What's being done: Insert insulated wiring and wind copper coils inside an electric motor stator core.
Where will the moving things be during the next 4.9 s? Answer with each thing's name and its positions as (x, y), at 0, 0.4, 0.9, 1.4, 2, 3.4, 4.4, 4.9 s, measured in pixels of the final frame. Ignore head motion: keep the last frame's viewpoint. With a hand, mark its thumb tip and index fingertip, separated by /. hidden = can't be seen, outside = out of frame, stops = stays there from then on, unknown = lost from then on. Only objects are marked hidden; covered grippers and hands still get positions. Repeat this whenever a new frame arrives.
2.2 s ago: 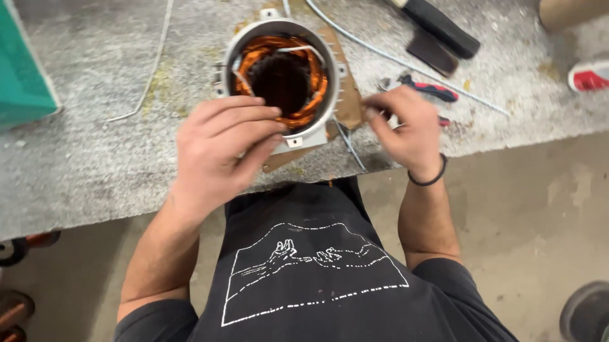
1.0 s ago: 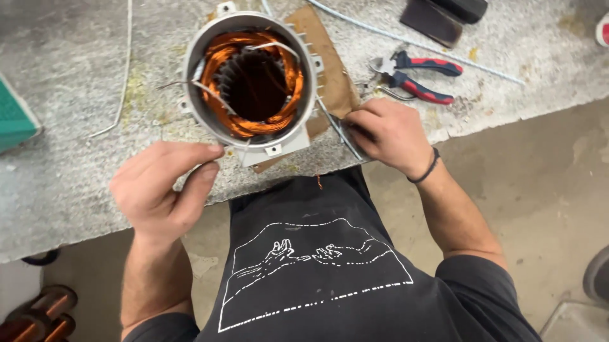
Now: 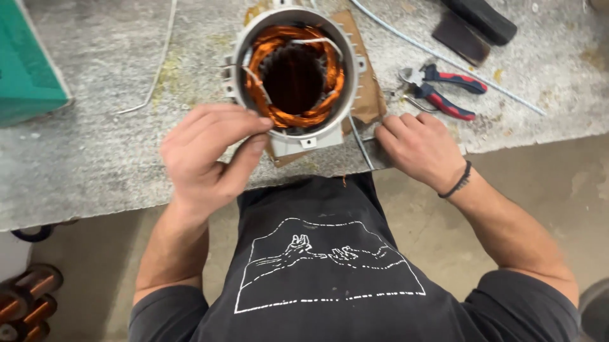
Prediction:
short white insulating sleeve: (365, 152) (370, 167) (328, 197) (328, 206) (329, 205) (305, 125) (264, 148) (260, 145)
thin copper lead wires: (272, 152) (272, 152) hidden hidden hidden (294, 124) (262, 143) (280, 140)
left hand: (259, 132)/(259, 122) (285, 198)/(288, 192) (315, 209)/(313, 200) (317, 214)/(317, 201) (295, 205)/(281, 182) (280, 146)/(279, 129) (259, 148)/(250, 129) (255, 152)/(226, 97)
right hand: (389, 145)/(385, 136) (377, 173)/(381, 165) (329, 195)/(338, 192) (324, 200)/(333, 195) (340, 211)/(350, 194) (313, 124)/(318, 91) (282, 142)/(301, 54) (285, 139)/(276, 105)

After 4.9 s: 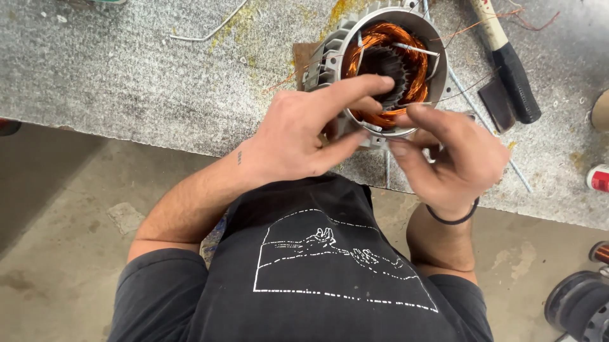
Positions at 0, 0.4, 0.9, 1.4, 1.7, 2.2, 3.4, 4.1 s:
short white insulating sleeve: (374, 128) (372, 124) (391, 123) (393, 117) (396, 113) (400, 115) hidden hidden
thin copper lead wires: (392, 132) (392, 132) (403, 124) (402, 116) (406, 112) (412, 112) (458, 118) (428, 126)
left hand: (359, 133)/(385, 73) (367, 132)/(386, 103) (383, 126)/(383, 116) (392, 120)/(396, 105) (391, 120)/(395, 108) (381, 117)/(391, 105) (406, 132)/(399, 118) (416, 102)/(423, 94)
right hand: (393, 134)/(420, 100) (399, 127)/(416, 123) (435, 111)/(457, 91) (398, 120)/(404, 108) (406, 121)/(416, 107) (409, 122)/(422, 93) (408, 122)/(410, 104) (428, 133)/(435, 128)

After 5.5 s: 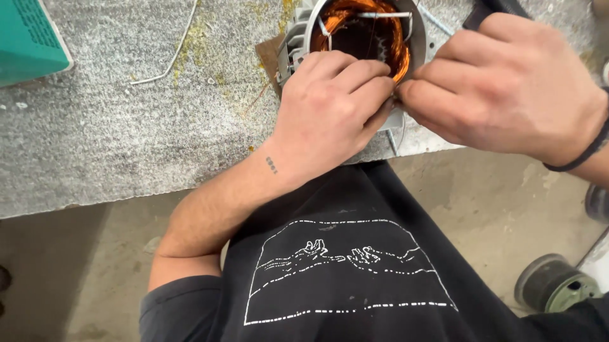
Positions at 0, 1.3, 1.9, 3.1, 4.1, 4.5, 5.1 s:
thin copper lead wires: (397, 93) (402, 101) (419, 114) (412, 113) (409, 110) (413, 109) (403, 105)
left hand: (387, 105)/(388, 88) (392, 108)/(389, 98) (388, 105)/(390, 103) (391, 111)/(391, 107) (397, 115)/(398, 107) (397, 107)/(401, 105) (395, 114)/(396, 110)
right hand: (420, 99)/(426, 90) (416, 102)/(416, 90) (485, 97)/(472, 84) (437, 125)/(429, 111) (422, 114)/(420, 103) (432, 107)/(440, 102) (434, 105)/(423, 94)

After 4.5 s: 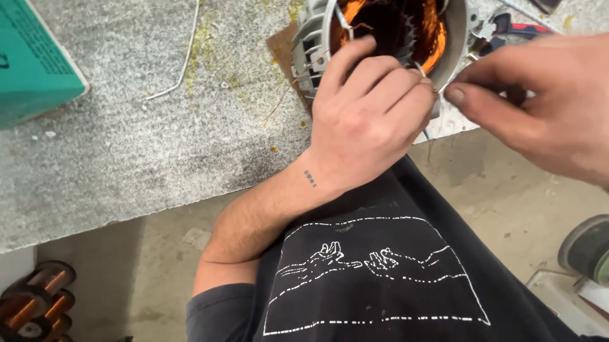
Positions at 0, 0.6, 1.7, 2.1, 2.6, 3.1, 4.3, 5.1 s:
short white insulating sleeve: (420, 69) (418, 78) (424, 80) (426, 79) (427, 80) (429, 83) stops
thin copper lead wires: (439, 91) (427, 88) (430, 94) (427, 97) (448, 105) (443, 100) (439, 94) (446, 107)
left hand: (419, 92)/(424, 90) (418, 99)/(419, 96) (426, 102)/(425, 96) (425, 102)/(424, 96) (424, 98)/(426, 97) (423, 104)/(426, 99) stops
right hand: (463, 85)/(473, 78) (464, 83)/(450, 72) (478, 77)/(456, 86) (436, 108)/(430, 98) (549, 74)/(519, 48) (489, 100)/(469, 100) (489, 85)/(456, 79) (510, 84)/(484, 70)

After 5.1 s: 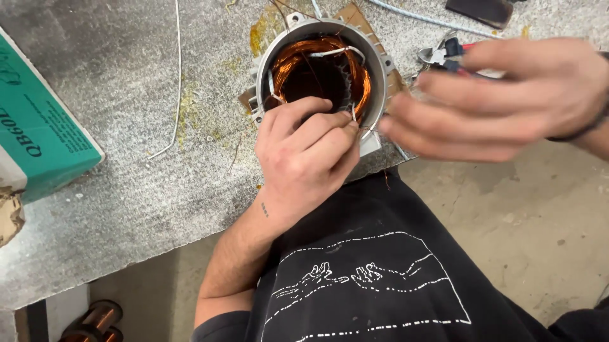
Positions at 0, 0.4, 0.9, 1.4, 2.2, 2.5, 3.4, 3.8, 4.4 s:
short white insulating sleeve: (354, 112) (354, 114) (354, 117) (347, 118) (343, 119) (346, 116) (353, 116) (357, 122) (351, 123)
thin copper lead wires: (369, 130) (361, 131) (371, 137) (362, 143) (352, 138) (359, 135) (361, 130) (377, 131) (359, 138)
left hand: (356, 130)/(352, 128) (356, 132)/(355, 129) (354, 135)/(351, 134) (347, 138)/(344, 135) stops
right hand: (417, 103)/(388, 96) (379, 131)/(378, 125) (440, 130)/(413, 148) (385, 149)/(370, 160) (378, 133)/(356, 125) (374, 135)/(379, 131) (380, 134)/(372, 129) (439, 119)/(438, 97) (378, 139)/(378, 131)

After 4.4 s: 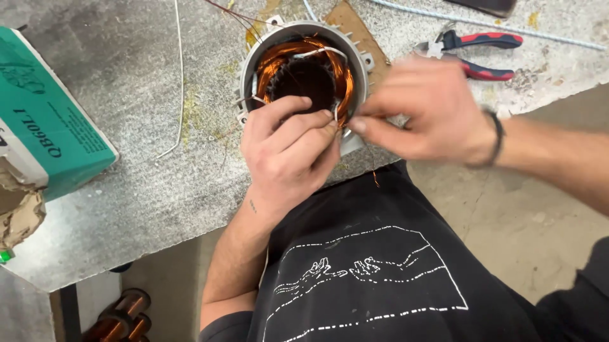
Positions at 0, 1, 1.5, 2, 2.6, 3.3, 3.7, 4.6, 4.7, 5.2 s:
right hand: (365, 128)/(366, 120) (374, 117)/(350, 112) (386, 135)/(376, 93) (384, 103)/(351, 110) (384, 119)/(382, 101) (365, 114)/(356, 112) (368, 128)/(358, 123) (365, 129)/(364, 129) (372, 120)/(364, 120) (373, 112)/(356, 113)

